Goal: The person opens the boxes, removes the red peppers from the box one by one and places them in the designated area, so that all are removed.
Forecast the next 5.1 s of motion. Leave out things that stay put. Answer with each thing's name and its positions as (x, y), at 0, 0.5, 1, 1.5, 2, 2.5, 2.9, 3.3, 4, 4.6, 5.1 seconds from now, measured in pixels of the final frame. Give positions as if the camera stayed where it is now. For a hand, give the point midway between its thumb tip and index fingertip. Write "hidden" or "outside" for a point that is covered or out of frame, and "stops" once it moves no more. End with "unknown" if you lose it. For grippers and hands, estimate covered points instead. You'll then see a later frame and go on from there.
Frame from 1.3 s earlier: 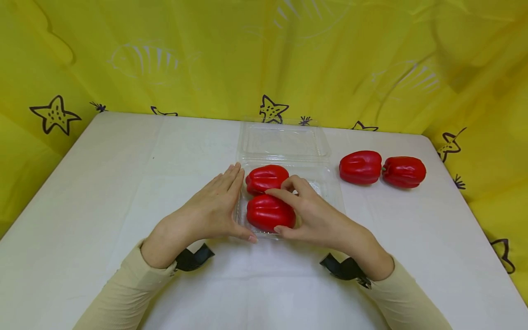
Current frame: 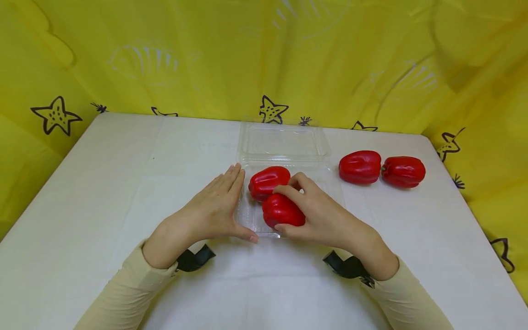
large red bell pepper: (285, 212) (296, 208) (317, 196) (336, 186) (358, 178) (365, 184) (367, 191) (368, 198) stops
right hand: (278, 212) (290, 208) (311, 195) (332, 184) (353, 177) (359, 184) (358, 194) (358, 200) (366, 201) (365, 200) (340, 188)

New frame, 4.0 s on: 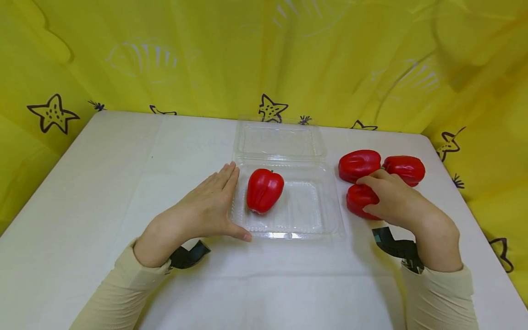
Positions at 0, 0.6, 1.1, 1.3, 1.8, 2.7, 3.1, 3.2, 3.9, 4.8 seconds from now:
red bell pepper: (265, 191) (265, 191) (265, 191) (265, 191) (265, 191) (263, 192) (281, 200) (283, 200) (306, 195) (351, 180)
right hand: (365, 201) (365, 199) (340, 188) (322, 189) (285, 198) (265, 200) (276, 207) (277, 208) (299, 199) (344, 181)

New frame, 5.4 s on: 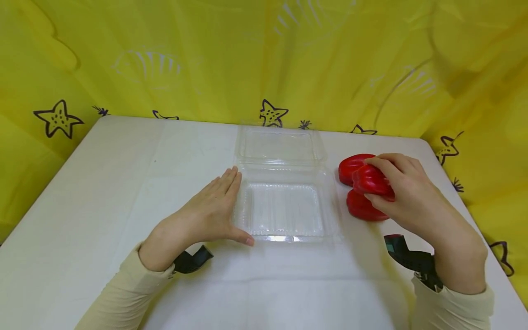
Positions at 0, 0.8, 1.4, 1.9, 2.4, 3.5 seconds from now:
red bell pepper: (375, 181) (401, 180) (416, 183) (418, 193) (416, 199) hidden
right hand: (372, 183) (400, 182) (418, 185) (415, 195) (410, 202) unknown

